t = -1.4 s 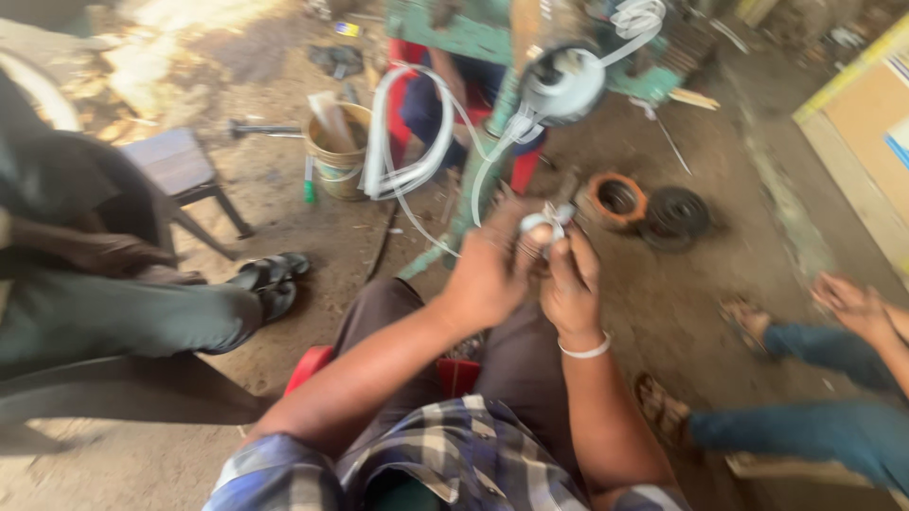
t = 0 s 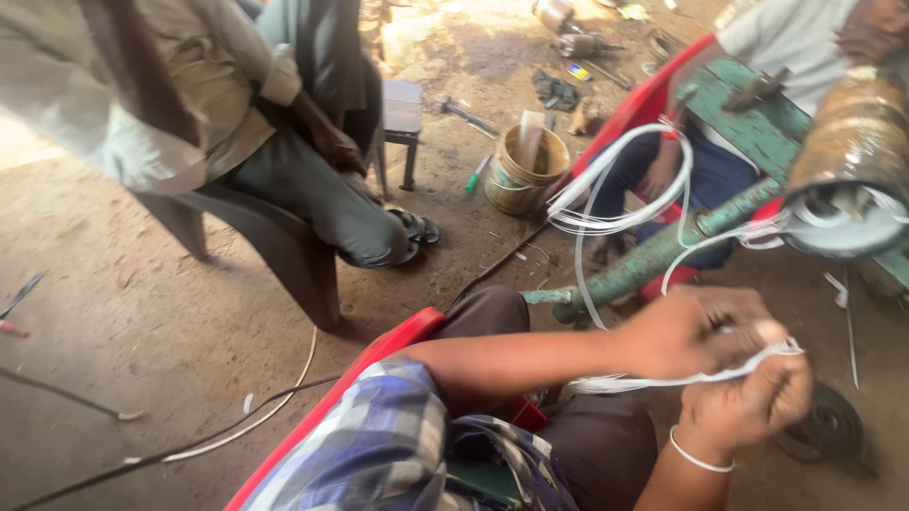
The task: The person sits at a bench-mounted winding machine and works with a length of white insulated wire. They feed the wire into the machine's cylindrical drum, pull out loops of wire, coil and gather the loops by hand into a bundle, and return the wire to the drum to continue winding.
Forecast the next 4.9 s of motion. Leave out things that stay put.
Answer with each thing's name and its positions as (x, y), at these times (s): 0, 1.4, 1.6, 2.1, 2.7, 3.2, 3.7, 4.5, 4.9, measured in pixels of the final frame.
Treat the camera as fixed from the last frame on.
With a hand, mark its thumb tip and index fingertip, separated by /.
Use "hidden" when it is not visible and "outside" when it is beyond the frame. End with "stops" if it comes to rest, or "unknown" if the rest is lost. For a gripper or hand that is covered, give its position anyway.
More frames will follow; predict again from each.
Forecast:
white wire coil: (682, 378) (641, 310) (640, 306) (662, 300) (630, 299) (652, 348) (667, 358) (672, 357) (687, 348)
left hand: (763, 342)/(761, 341) (699, 248)/(690, 252) (688, 249)/(685, 246) (686, 294)/(691, 283) (667, 236)/(666, 234) (707, 316)/(703, 297) (710, 319)/(720, 308) (710, 347)/(701, 378) (713, 342)/(703, 369)
right hand: (794, 360)/(750, 356) (626, 327)/(623, 301) (647, 320)/(643, 296) (662, 312)/(649, 295) (629, 320)/(602, 335) (741, 330)/(717, 330) (769, 341)/(743, 331) (759, 361)/(744, 355) (747, 370)/(741, 355)

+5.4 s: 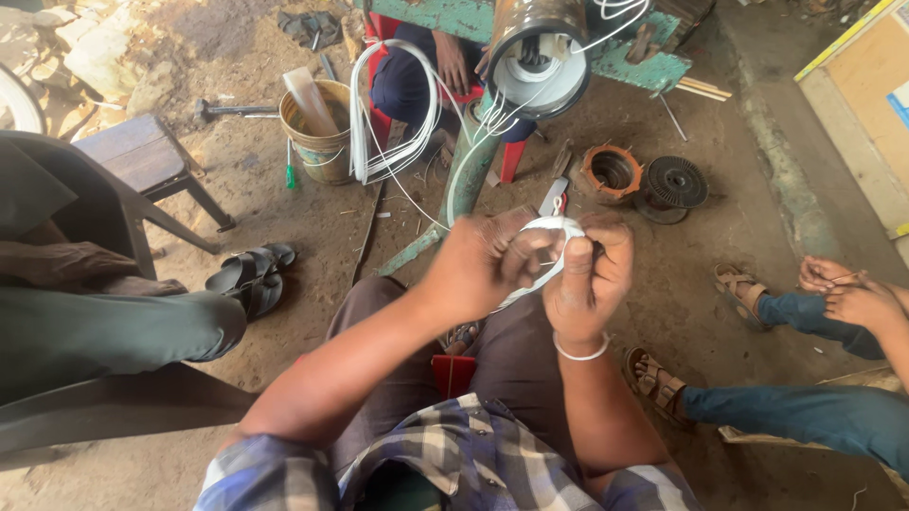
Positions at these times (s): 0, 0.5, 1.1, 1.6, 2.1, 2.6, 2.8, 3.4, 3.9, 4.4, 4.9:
white wire coil: (537, 261) (523, 261) (504, 275) (541, 235) (512, 292) (540, 247) (518, 261) (526, 217) (457, 194) (507, 210) (489, 205)
left hand: (547, 240)/(549, 243) (547, 228)/(549, 227) (541, 235)/(548, 260) (548, 239)/(551, 230) (542, 259)/(535, 262) (546, 231)/(544, 233) (546, 223)/(561, 235) (524, 176)/(537, 179) (416, 118)/(441, 127) (494, 174)/(513, 179) (469, 149)/(487, 162)
right hand: (576, 248)/(572, 236) (588, 232)/(580, 218) (585, 246)/(547, 260) (582, 236)/(569, 231) (567, 275)/(563, 273) (573, 244)/(551, 244) (572, 240)/(547, 251) (547, 221)/(531, 225) (486, 247)/(484, 274) (477, 247)/(464, 232) (469, 287)/(469, 275)

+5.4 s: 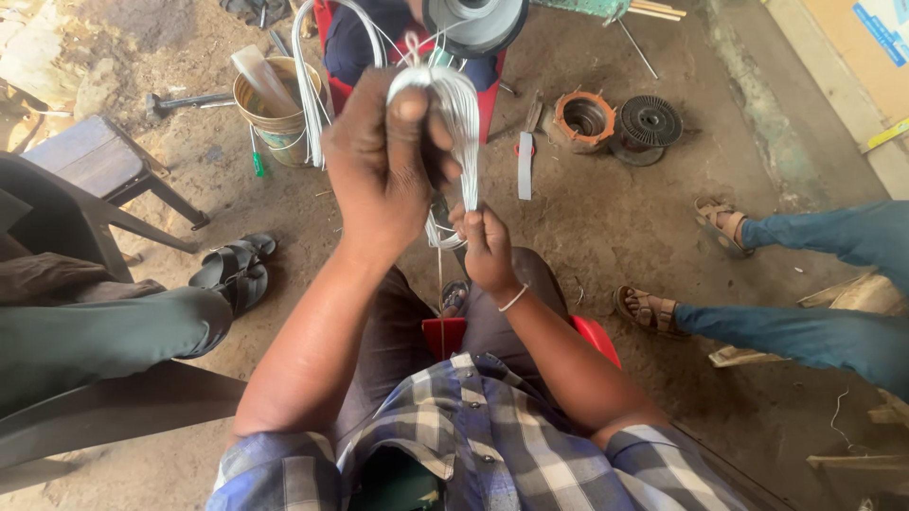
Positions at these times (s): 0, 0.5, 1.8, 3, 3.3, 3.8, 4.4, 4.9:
white wire coil: (449, 156) (479, 184) (481, 252) (442, 219) (429, 212) (442, 221) (440, 229) (446, 229)
left hand: (418, 94)/(441, 105) (480, 149)/(488, 158) (508, 186)/(500, 193) (443, 158)/(439, 159) (428, 144)/(424, 147) (429, 165)/(433, 164) (428, 180)/(435, 170) (451, 191)/(454, 180)
right hand: (471, 212)/(454, 220) (519, 172)/(519, 149) (526, 204)/(522, 206) (498, 182)/(487, 174) (464, 222)/(459, 199) (494, 191)/(474, 187) (493, 205)/(483, 195) (501, 195)/(495, 187)

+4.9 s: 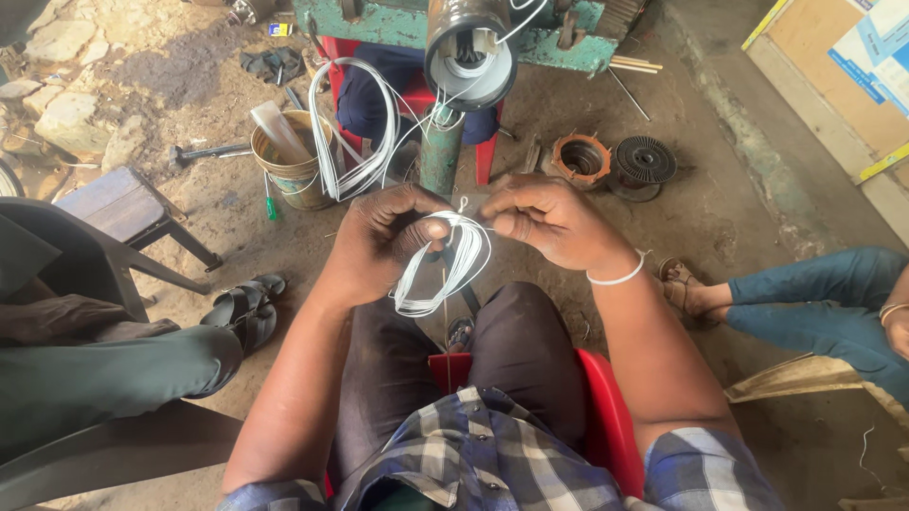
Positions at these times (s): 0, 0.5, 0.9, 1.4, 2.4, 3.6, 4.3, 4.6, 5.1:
white wire coil: (445, 264) (455, 262) (472, 254) (476, 270) (476, 243) (442, 217) (473, 238) (472, 248) (473, 234)
left hand: (448, 229)/(451, 219) (453, 221)/(450, 200) (465, 230)/(468, 212) (480, 227)/(469, 215) (463, 215)/(479, 230) (398, 147)/(423, 171) (472, 190)/(472, 193) (483, 200)/(484, 205) (476, 200)/(479, 197)
right hand: (494, 232)/(490, 225) (495, 213)/(487, 198) (491, 218)/(498, 191) (518, 218)/(503, 219) (500, 230)/(476, 230) (491, 234)/(480, 219) (515, 192)/(516, 179) (520, 194)/(519, 183) (518, 203)/(500, 188)

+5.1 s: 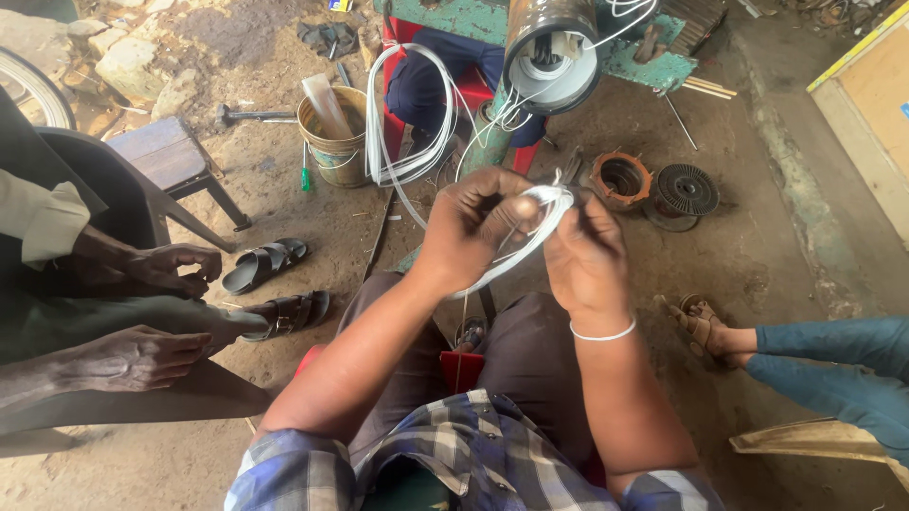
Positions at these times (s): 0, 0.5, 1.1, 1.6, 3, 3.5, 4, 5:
white wire coil: (518, 238) (491, 279) (525, 285) (513, 283) (579, 181) (589, 155) (550, 252) (542, 213)
left hand: (529, 204)/(532, 201) (538, 220)/(540, 220) (542, 244)/(550, 243) (558, 225)/(559, 223) (647, 74)/(644, 56) outside/(568, 7) (510, 130)/(530, 81) (514, 112)/(522, 83)
right hand: (571, 214)/(553, 195) (558, 235)/(540, 220) (563, 250)/(555, 242) (560, 237)/(549, 226) (573, 137)/(623, 107) (592, 133)/(624, 69) (561, 181)/(567, 121) (578, 124)/(574, 70)

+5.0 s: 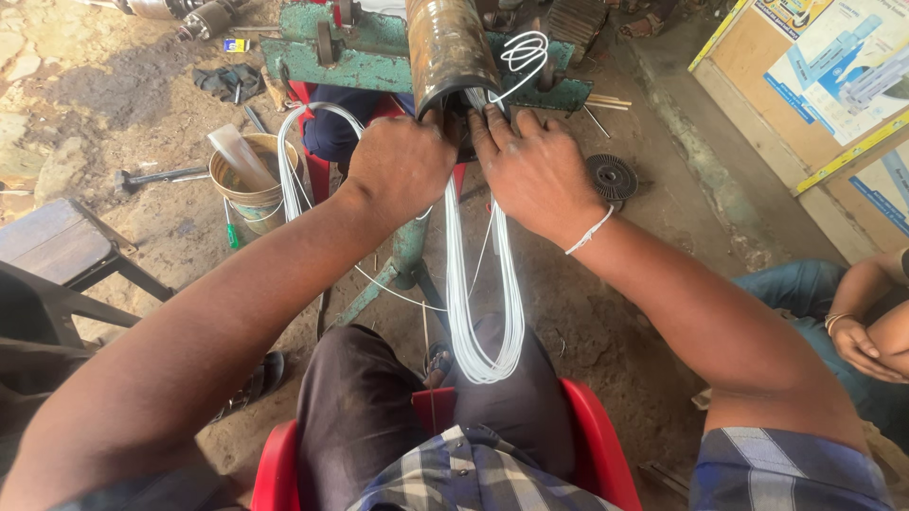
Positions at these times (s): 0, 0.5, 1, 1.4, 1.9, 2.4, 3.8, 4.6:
white wire coil: (481, 248) (472, 257) (473, 252) (479, 250) (483, 251) (483, 267) (476, 271) (486, 256)
left hand: (435, 156)/(437, 127) (415, 204)/(459, 153) (411, 226)/(448, 164) (426, 185)/(449, 149) (439, 178)/(452, 126) (455, 202)/(437, 157) (449, 198)/(433, 184) (442, 192)/(435, 190)
right hand: (498, 160)/(483, 111) (496, 164)/(482, 111) (488, 170)/(472, 152) (499, 166)/(494, 152) (495, 176)/(487, 110) (495, 169)/(477, 115) (497, 175)/(486, 138) (501, 159)/(498, 137)

